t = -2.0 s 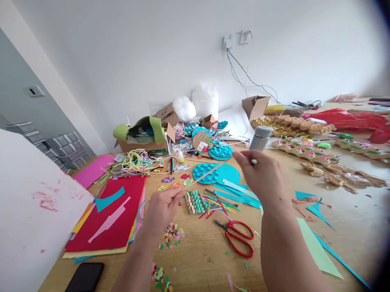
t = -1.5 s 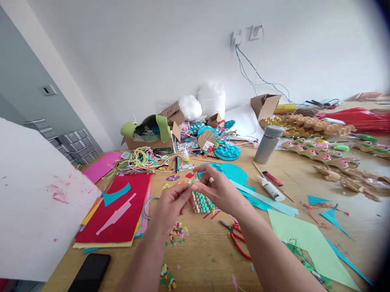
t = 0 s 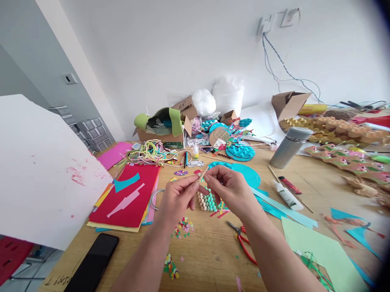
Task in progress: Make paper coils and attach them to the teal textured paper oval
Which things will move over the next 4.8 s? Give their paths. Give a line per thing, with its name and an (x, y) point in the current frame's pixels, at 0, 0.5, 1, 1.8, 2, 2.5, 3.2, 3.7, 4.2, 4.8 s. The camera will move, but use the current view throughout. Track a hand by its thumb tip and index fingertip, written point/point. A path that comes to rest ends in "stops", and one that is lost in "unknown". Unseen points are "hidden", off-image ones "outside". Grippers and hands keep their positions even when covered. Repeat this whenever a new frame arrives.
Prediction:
light green paper strip: (210, 191) (222, 201) (224, 203) (226, 207) (226, 207) (226, 207) (200, 187) stops
left hand: (202, 183)/(205, 176) (201, 182)/(203, 172) (201, 183)/(205, 175) (200, 184)/(207, 177) (202, 184)/(207, 180) (203, 184)/(204, 175) (201, 184)/(195, 189) (201, 183)/(194, 189) (201, 182)/(199, 182) (198, 180)/(197, 183)
right hand: (201, 177)/(205, 181) (201, 176)/(205, 182) (202, 175)/(205, 183) (199, 178)/(206, 183) (198, 180)/(204, 184) (199, 178)/(204, 185) (200, 183)/(203, 190) stops

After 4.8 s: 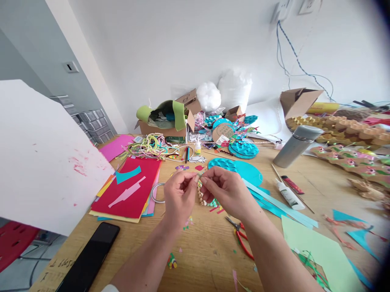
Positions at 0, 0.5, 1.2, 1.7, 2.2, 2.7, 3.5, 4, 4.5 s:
wooden skewer: (201, 175) (202, 172) (205, 174) (203, 172) (206, 175) (200, 213) (202, 188) (206, 179) (231, 186)
light green paper strip: (200, 182) (221, 220) (186, 207) (216, 192) (206, 178) (208, 188) (206, 151) (214, 152) (213, 157)
left hand: (200, 175)/(200, 179) (202, 177)/(199, 179) (205, 180)/(202, 183) (202, 178)/(203, 177) (205, 180)/(205, 181) (209, 188)/(212, 190) (187, 168)/(185, 173) (202, 176)/(198, 175) (205, 182)/(202, 179)
right hand: (200, 177)/(203, 187) (201, 180)/(203, 179) (203, 183)/(208, 179) (206, 173)/(203, 183) (205, 180)/(206, 186) (210, 192)/(210, 199) (213, 191)/(213, 186) (212, 180)/(205, 183) (211, 183)/(204, 189)

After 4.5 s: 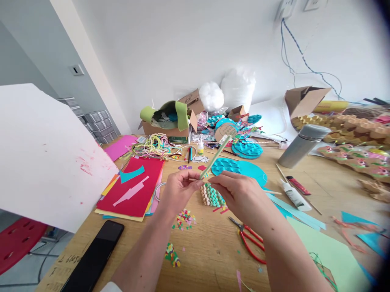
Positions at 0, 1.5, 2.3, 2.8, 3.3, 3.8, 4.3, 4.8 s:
wooden skewer: (235, 186) (234, 186) (241, 189) (238, 186) (239, 186) (242, 191) (237, 186) (240, 182)
light green paper strip: (216, 157) (230, 191) (226, 186) (236, 180) (245, 192) (238, 212) (234, 186) (232, 183)
left hand: (208, 181)/(205, 178) (198, 173)/(196, 184) (202, 174)/(201, 185) (207, 185)/(210, 182) (207, 187)/(211, 187) (204, 180)/(203, 196) (206, 186)/(210, 183) (206, 185)/(206, 184)
right hand: (214, 183)/(208, 188) (208, 185)/(202, 186) (211, 183)/(208, 188) (213, 182)/(210, 185) (220, 189)/(210, 191) (213, 193)/(205, 196) (211, 184)/(208, 187) (215, 183)/(210, 183)

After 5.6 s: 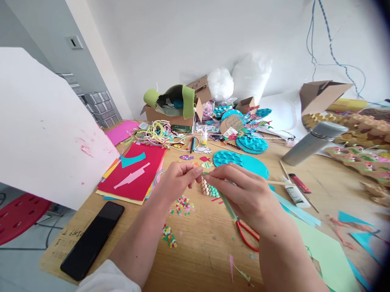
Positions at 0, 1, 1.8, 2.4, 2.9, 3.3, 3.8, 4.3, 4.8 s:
wooden skewer: (244, 178) (249, 163) (250, 170) (250, 164) (235, 163) (236, 168) (246, 166) (235, 164) (230, 148)
light green paper strip: (224, 200) (227, 182) (222, 196) (224, 179) (224, 179) (221, 186) (221, 189) (222, 175) (216, 174)
left hand: (204, 167)/(200, 183) (208, 174)/(210, 174) (205, 172)/(202, 182) (208, 174)/(214, 168) (205, 172)/(211, 168) (207, 171)/(204, 183) (202, 169)/(206, 182) (202, 173)/(210, 168) (205, 171)/(208, 172)
right hand: (219, 185)/(205, 185) (220, 176)/(211, 176) (220, 182)/(209, 187) (220, 172)/(211, 174) (223, 174)/(212, 175) (223, 177)/(209, 183) (221, 177)/(212, 181) (216, 172)/(211, 170) (219, 174)/(213, 177)

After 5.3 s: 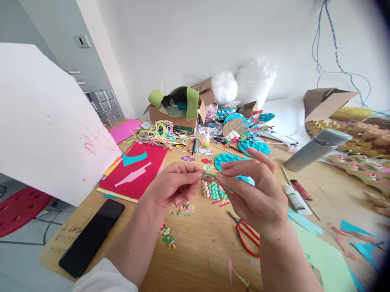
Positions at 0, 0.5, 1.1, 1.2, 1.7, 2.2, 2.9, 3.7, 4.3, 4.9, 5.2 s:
wooden skewer: (241, 169) (239, 170) (226, 160) (227, 158) (231, 154) (237, 149) (228, 146) (232, 145) (234, 150) (239, 157) (237, 153)
light green paper strip: (210, 176) (208, 174) (209, 168) (209, 168) (210, 168) (212, 172) (216, 168) (212, 168) (219, 171) (221, 191) (217, 171)
left hand: (205, 174)/(207, 181) (204, 171)/(207, 180) (206, 172)/(212, 168) (205, 171)/(210, 169) (207, 170)/(206, 181) (210, 173)/(205, 187) (213, 168)/(209, 182) (214, 172)/(216, 170) (219, 175)/(221, 185) (227, 182)/(235, 198) (222, 174)/(220, 170)
right hand: (227, 180)/(219, 186) (223, 178)/(215, 178) (217, 172)/(212, 173) (215, 172)/(212, 172) (214, 175)/(212, 178) (218, 178)/(216, 179) (217, 173)/(218, 168) (220, 166)/(222, 174) (224, 169)/(226, 175) (230, 175)/(231, 180) (222, 167)/(223, 175)

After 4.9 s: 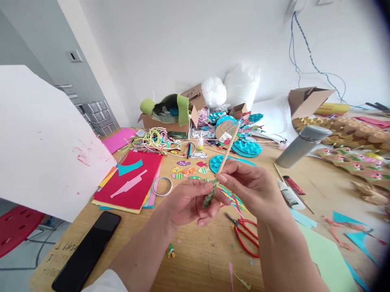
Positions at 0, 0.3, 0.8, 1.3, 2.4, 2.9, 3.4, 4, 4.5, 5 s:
wooden skewer: (225, 159) (224, 156) (221, 154) (221, 160) (215, 159) (214, 161) (211, 158) (212, 160) (214, 162) (197, 165)
light green paper strip: (211, 193) (207, 174) (207, 172) (206, 183) (205, 180) (206, 175) (206, 173) (204, 174) (206, 176) (197, 185)
left hand: (215, 184)/(224, 199) (212, 177)/(210, 173) (210, 175)/(210, 182) (209, 175)/(212, 183) (208, 169)/(212, 178) (211, 172)/(210, 180) (210, 170)/(206, 183) (209, 170)/(204, 186) (209, 170)/(208, 183) (200, 166)/(202, 171)
right hand: (217, 177)/(220, 182) (210, 170)/(213, 177) (212, 170)/(214, 177) (215, 173)/(216, 181) (210, 170)/(209, 175) (208, 169)/(209, 176) (211, 163)/(209, 176) (207, 163)/(210, 178) (205, 164)/(212, 176) (205, 162)/(204, 175)

